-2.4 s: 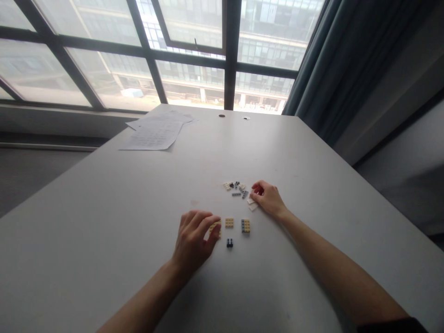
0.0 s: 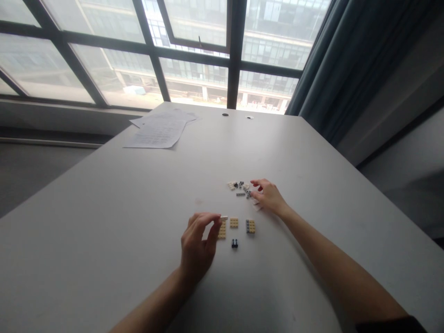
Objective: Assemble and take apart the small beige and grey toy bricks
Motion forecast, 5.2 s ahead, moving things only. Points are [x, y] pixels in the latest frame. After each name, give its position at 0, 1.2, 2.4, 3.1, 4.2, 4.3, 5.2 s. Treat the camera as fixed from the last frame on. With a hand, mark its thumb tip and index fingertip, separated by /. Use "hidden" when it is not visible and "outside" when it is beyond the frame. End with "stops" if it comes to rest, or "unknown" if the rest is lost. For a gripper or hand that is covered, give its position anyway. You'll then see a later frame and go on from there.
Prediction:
narrow white studded plate: [224, 217] [248, 241] [256, 257] hidden [254, 247] stops
narrow grey studded plate: [248, 195] [264, 227] [265, 248] [260, 247] stops
left hand: [217, 224]/[219, 219] [241, 242]/[237, 239] [254, 255]/[256, 255] [255, 259]/[257, 259] [234, 242]/[236, 235] [234, 243]/[236, 237] [236, 242]/[236, 240]
right hand: [254, 193]/[250, 184] [263, 231]/[265, 227] [264, 253]/[266, 250] [266, 255]/[261, 255] [257, 255]/[255, 242] stops

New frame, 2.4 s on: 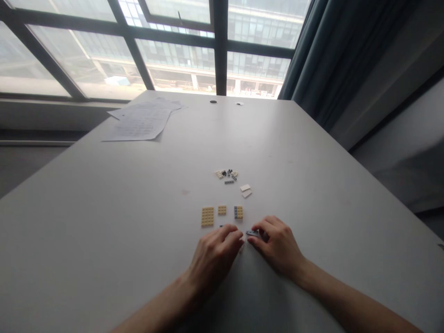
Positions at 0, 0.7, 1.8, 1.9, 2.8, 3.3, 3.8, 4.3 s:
narrow white studded plate: [241, 242] hidden [241, 233] [241, 233] [240, 233] stops
left hand: [239, 240]/[242, 240] [240, 244]/[243, 244] [220, 230]/[223, 223] [220, 230]/[223, 225] [222, 230]/[222, 227] [224, 235]/[226, 227] [239, 257]/[244, 238] [237, 254]/[243, 235]
right hand: [251, 238]/[253, 234] [252, 239]/[248, 240] [244, 240]/[243, 228] [243, 240]/[242, 228] [241, 239]/[240, 228] [243, 239]/[241, 225] [249, 237]/[246, 225] [249, 237]/[246, 225]

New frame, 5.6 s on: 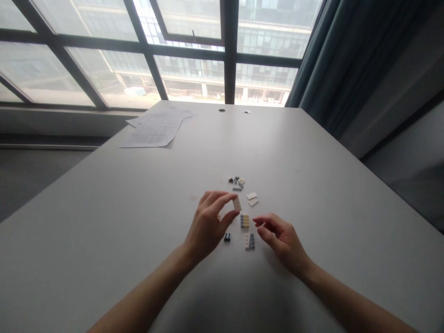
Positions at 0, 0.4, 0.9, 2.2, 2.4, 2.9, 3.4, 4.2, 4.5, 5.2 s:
cream 2x4 studded plate: [237, 203] [245, 226] [245, 228] [256, 220] [240, 244] [240, 246] [242, 240] stops
left hand: [236, 209]/[236, 197] [246, 234]/[248, 221] [248, 238]/[243, 224] [213, 232]/[218, 233] [213, 243]/[217, 245] [237, 280]/[244, 259] [241, 274]/[246, 253] [239, 272]/[245, 250] [241, 272]/[245, 251] [228, 252]/[233, 245]
right hand: [258, 229]/[253, 224] [247, 231]/[246, 235] [251, 227]/[252, 245] [254, 228]/[258, 213] [242, 253]/[240, 238] [246, 254]/[242, 236] [251, 248]/[248, 235] [252, 247]/[250, 232] [251, 247]/[252, 235] [257, 238]/[257, 227]

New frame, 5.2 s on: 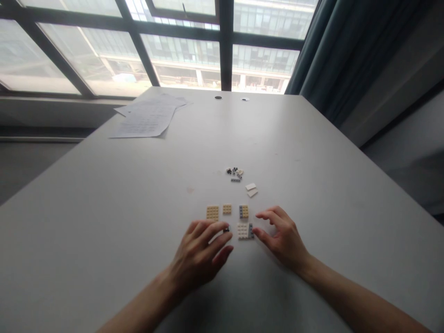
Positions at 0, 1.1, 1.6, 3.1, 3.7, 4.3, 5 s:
narrow grey studded plate: [236, 180] [235, 180] [256, 215] [261, 218] [255, 228] stops
left hand: [227, 244]/[232, 237] [231, 179]/[233, 180] [252, 214]/[254, 216] [253, 221]/[256, 219] [251, 254]/[253, 243] [252, 251]/[253, 243] [232, 217]/[236, 215]
right hand: [256, 228]/[256, 218] [264, 215]/[262, 213] [261, 221]/[259, 220] [260, 227]/[258, 211] [258, 237]/[252, 219] [258, 236]/[252, 223] [259, 228]/[254, 217]

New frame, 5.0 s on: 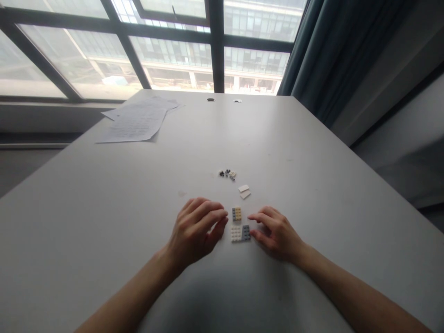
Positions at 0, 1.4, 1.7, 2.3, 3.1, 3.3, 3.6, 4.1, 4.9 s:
smooth white tile: [243, 189] [246, 201] [231, 255] [216, 235] [230, 259] [231, 256] [231, 253] [204, 252] [204, 252]
smooth white tile: [246, 194] [249, 201] [238, 253] [254, 218] stops
left hand: [224, 221]/[228, 219] [247, 204]/[244, 205] [238, 254]/[234, 258] [214, 236]/[219, 236] [227, 261]/[232, 270] [226, 262]/[231, 270] [229, 257]/[231, 249] [197, 241]/[199, 242] [211, 246]/[206, 245]
right hand: [253, 231]/[248, 220] [256, 223]/[253, 216] [244, 256]/[242, 255] [258, 215]/[257, 215] [239, 257]/[237, 250] [239, 256]/[239, 253] [238, 254]/[241, 258] [259, 216]/[259, 217] [230, 219]/[224, 208]

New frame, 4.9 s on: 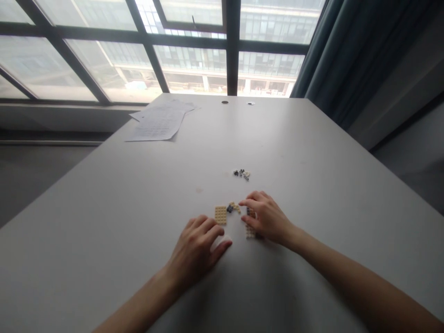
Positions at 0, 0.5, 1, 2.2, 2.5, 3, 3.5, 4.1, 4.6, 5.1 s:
smooth white tile: [225, 242] [225, 242] [225, 242] [225, 242] [225, 242] [221, 244] [229, 241] [239, 236] [229, 243] [231, 241]
small black brick: [230, 209] [231, 209] [231, 210] [212, 237] [212, 235] [212, 236] [216, 237] hidden hidden hidden
left hand: [227, 239]/[222, 238] [233, 212]/[233, 209] [234, 213]/[234, 207] [215, 240]/[213, 232] [214, 240]/[214, 231] [210, 239]/[216, 234] [214, 240]/[219, 237] [223, 245]/[229, 237] [217, 242]/[224, 240] [228, 252]/[235, 251]
right hand: [244, 216]/[239, 205] [240, 211]/[237, 207] [239, 213]/[237, 208] [237, 216]/[238, 209] [238, 229]/[234, 218] [229, 257]/[224, 250] [231, 250]/[231, 255] [244, 235]/[246, 231] [239, 243]/[238, 237] [271, 217]/[268, 220]

